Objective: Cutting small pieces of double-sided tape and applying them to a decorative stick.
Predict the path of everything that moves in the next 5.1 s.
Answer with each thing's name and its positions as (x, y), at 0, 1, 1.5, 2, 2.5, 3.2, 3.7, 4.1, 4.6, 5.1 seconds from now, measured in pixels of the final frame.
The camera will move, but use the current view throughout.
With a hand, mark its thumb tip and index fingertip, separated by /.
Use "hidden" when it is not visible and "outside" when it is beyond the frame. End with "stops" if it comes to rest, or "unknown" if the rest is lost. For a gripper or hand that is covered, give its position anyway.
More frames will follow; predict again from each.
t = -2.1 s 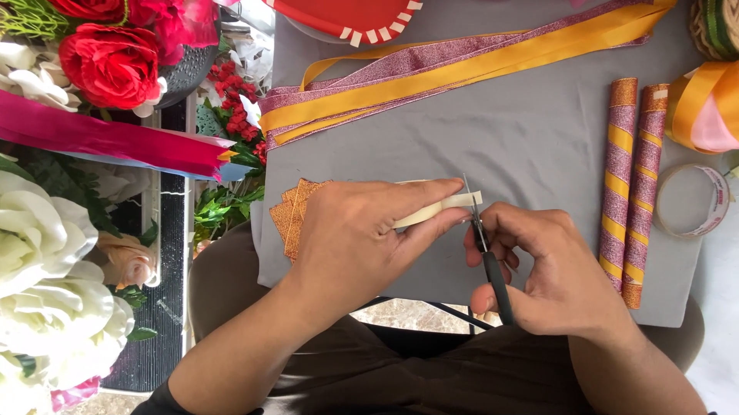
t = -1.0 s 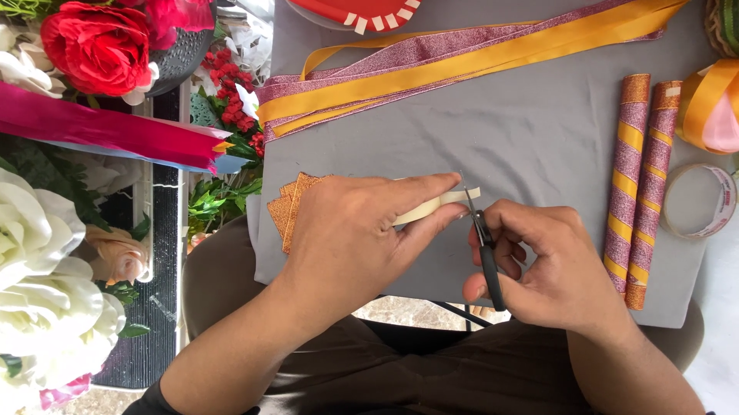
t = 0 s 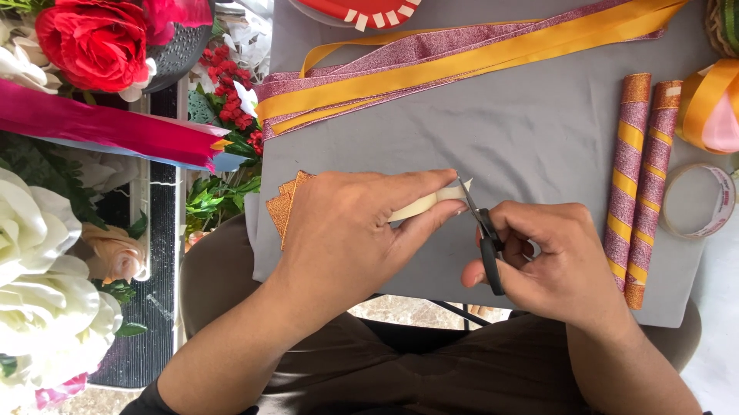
cream double-sided tape roll: (411, 209) (400, 202) (428, 237) (420, 240) (413, 226) (412, 225) (409, 220) (423, 229) (413, 202) (401, 187)
small black-handled scissors: (485, 235) (508, 179) (486, 179) (486, 179) (486, 179) (486, 179) (486, 179) (486, 179) (486, 179) (492, 181)
small white tape piece: (466, 184) (462, 176) (490, 221) hidden hidden hidden hidden hidden hidden hidden
left hand: (459, 209)/(451, 182) (454, 209)/(445, 177) (481, 249)/(479, 221) (468, 252)/(458, 229) (455, 237)/(449, 213) (451, 235)/(446, 212) (447, 229)/(442, 206) (466, 229)/(438, 233) (478, 234)/(480, 213) (466, 212)/(456, 199)
right hand: (455, 255)/(497, 259) (500, 211)/(531, 179) (498, 228)/(485, 213) (543, 193)/(536, 198) outside outside (520, 69)/(521, 60) (467, 224)/(466, 215) (503, 214)/(500, 234) (496, 202)/(520, 181)

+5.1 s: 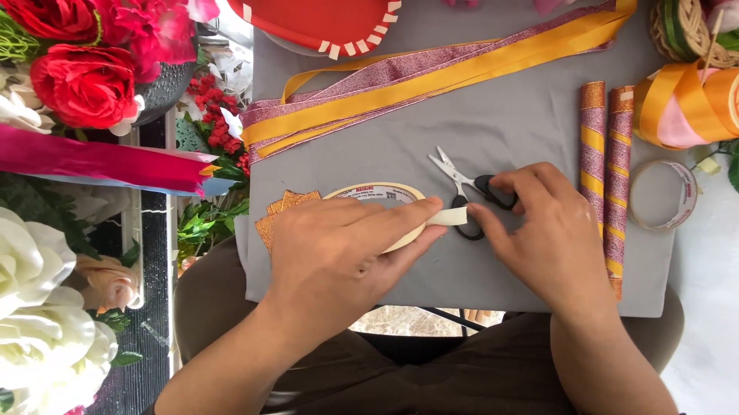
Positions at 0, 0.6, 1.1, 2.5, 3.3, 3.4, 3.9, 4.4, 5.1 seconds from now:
cream double-sided tape roll: (379, 201) (362, 192) (376, 197) (371, 192) (373, 158) (376, 163) (385, 172) (376, 168) (340, 154)
small black-handled scissors: (469, 189) (505, 237) (465, 268) (461, 247) (459, 231) (455, 230) (462, 223) (448, 218) (448, 209)
small white tape piece: hidden hidden hidden (460, 201) (434, 201) (432, 207) (433, 223) (433, 213) (360, 91)
left hand: (441, 220)/(429, 209) (430, 209)/(420, 195) (439, 217)/(434, 201) (438, 215)/(430, 194) (435, 218)/(431, 203) (426, 216)/(428, 208) (427, 220)/(424, 220) (419, 208)/(425, 206) (391, 204)/(398, 174)
right hand: (474, 209)/(495, 188) (512, 292)/(473, 234) (470, 319)/(435, 269) (450, 267)/(459, 280) (436, 250)/(475, 230) (435, 250)/(474, 223) (447, 237)/(477, 209) (452, 247)/(464, 209) (443, 148)/(440, 165)

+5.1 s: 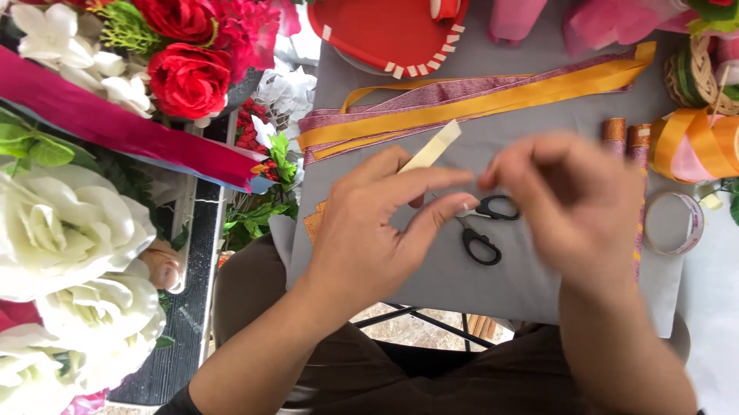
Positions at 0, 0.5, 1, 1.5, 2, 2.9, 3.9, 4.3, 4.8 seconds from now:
cream double-sided tape roll: (423, 154) (420, 200) (421, 199) (421, 197) (440, 217) (448, 204) (452, 210) (458, 217) (458, 226)
small black-handled scissors: (476, 221) (476, 221) (476, 221) (476, 221) (476, 221) (476, 221) (474, 218) (495, 207) (516, 282)
small white tape piece: (424, 106) (389, 53) (382, 56) hidden hidden hidden hidden hidden hidden
left hand: (466, 200)/(472, 176) (442, 206)/(420, 162) (446, 204)/(425, 164) (447, 205)/(426, 163) (463, 227)/(447, 196) (472, 247)/(508, 218) (507, 247)/(494, 221) (504, 247)/(496, 222) (500, 228)/(498, 226)
right hand: (508, 157)/(501, 173) (411, 54)/(409, 61) (404, 52)/(402, 64) (367, 59)/(422, 73) (475, 186)/(469, 189) (505, 238)/(512, 249) (486, 245)/(501, 209) (512, 226)/(517, 203) (556, 319)/(482, 272)

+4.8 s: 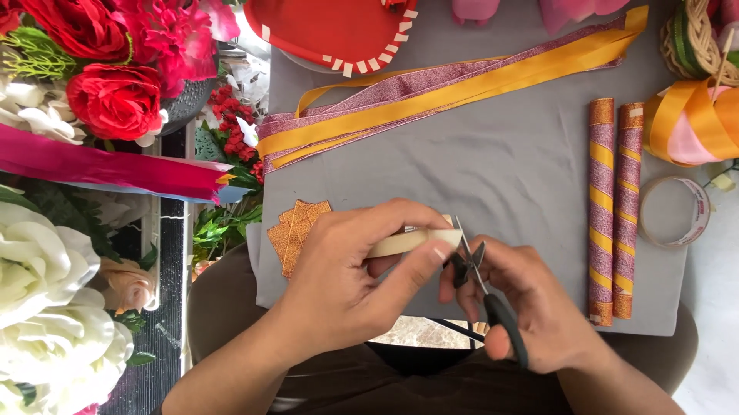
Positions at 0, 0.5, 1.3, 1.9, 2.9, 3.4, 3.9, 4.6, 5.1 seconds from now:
cream double-sided tape roll: (400, 242) (401, 248) (396, 253) (392, 253) (382, 250) (353, 226) (345, 231) (386, 272) (407, 276)
small black-handled scissors: (485, 290) (475, 290) (476, 295) (469, 291) (473, 264) (459, 236) (462, 235) stops
small white tape piece: hidden hidden hidden hidden (468, 226) (424, 222) (426, 205) (429, 173) hidden
left hand: (442, 244)/(446, 239) (446, 238)/(452, 244) (448, 246)/(453, 274) (440, 249)/(440, 268) (433, 244)/(432, 268) (404, 212)/(416, 219) (395, 214)/(409, 219) (421, 273)/(424, 284) (423, 279)/(424, 280)
right hand: (499, 348)/(444, 283) (487, 347)/(432, 273) (476, 354)/(450, 282) (469, 344)/(470, 296) (443, 282)/(474, 276) (464, 263)/(478, 224) (427, 224)/(428, 219) (438, 169)/(432, 171) (366, 31)/(353, 51)

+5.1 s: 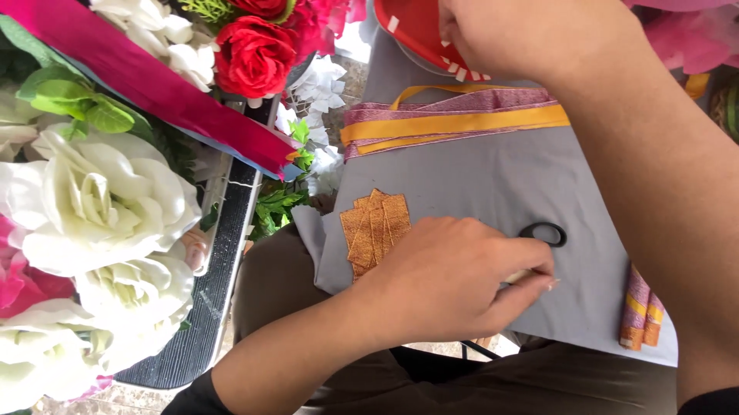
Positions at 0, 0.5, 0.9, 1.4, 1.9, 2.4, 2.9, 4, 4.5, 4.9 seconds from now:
cream double-sided tape roll: (516, 277) (511, 276) (511, 269) (505, 271) (529, 227) (542, 237) (509, 221) (521, 230) (521, 251) (523, 253)
small black-handled scissors: (538, 237) (538, 237) (538, 237) (538, 237) (538, 237) (538, 237) (538, 237) (564, 253) (613, 243) (636, 271)
left hand: (542, 281)/(528, 283) (541, 277)/(530, 280) (537, 273)/(526, 274) (539, 266)/(524, 266) (568, 257)/(559, 247) (560, 257)/(577, 223) (513, 271)/(559, 241) (565, 261)/(564, 240) (572, 253)/(566, 259) (574, 253)/(565, 263)
right hand: (493, 44)/(468, 60) (475, 44)/(483, 61) (447, 42)/(468, 61) (488, 20)/(544, 61) (583, 267)/(572, 256) (563, 272)/(557, 253) (558, 260)/(561, 261) (522, 282)/(539, 239) (588, 267)/(572, 247) (565, 297)/(559, 246)

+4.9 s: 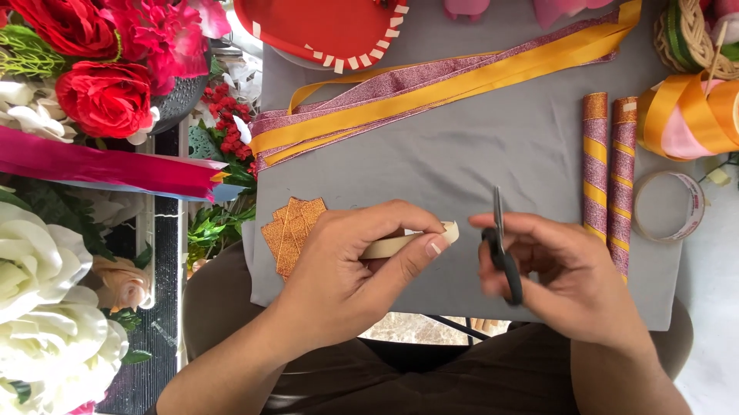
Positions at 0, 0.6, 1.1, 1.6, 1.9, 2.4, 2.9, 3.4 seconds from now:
cream double-sided tape roll: (390, 246) (394, 249) (398, 253) (397, 254) (397, 252) (393, 252) (369, 236) (373, 250)
small black-handled scissors: (501, 248) (487, 294) (479, 295) (475, 291) (473, 289) (471, 284) (475, 221) (456, 221)
small white tape piece: hidden hidden hidden hidden hidden (458, 242) (451, 192) (435, 195)
left hand: (438, 239)/(441, 249) (443, 246)/(445, 262) (450, 249)/(453, 270) (447, 248)/(449, 270) (445, 247)/(446, 272) (440, 247)/(440, 269) (420, 223)/(422, 243) (425, 246)/(429, 262)
right hand: (490, 277)/(472, 224) (500, 363)/(476, 265) (484, 365)/(468, 265) (474, 356)/(469, 270) (470, 348)/(467, 269) (462, 338)/(465, 264) (473, 250)/(493, 209) (459, 204)/(456, 191)

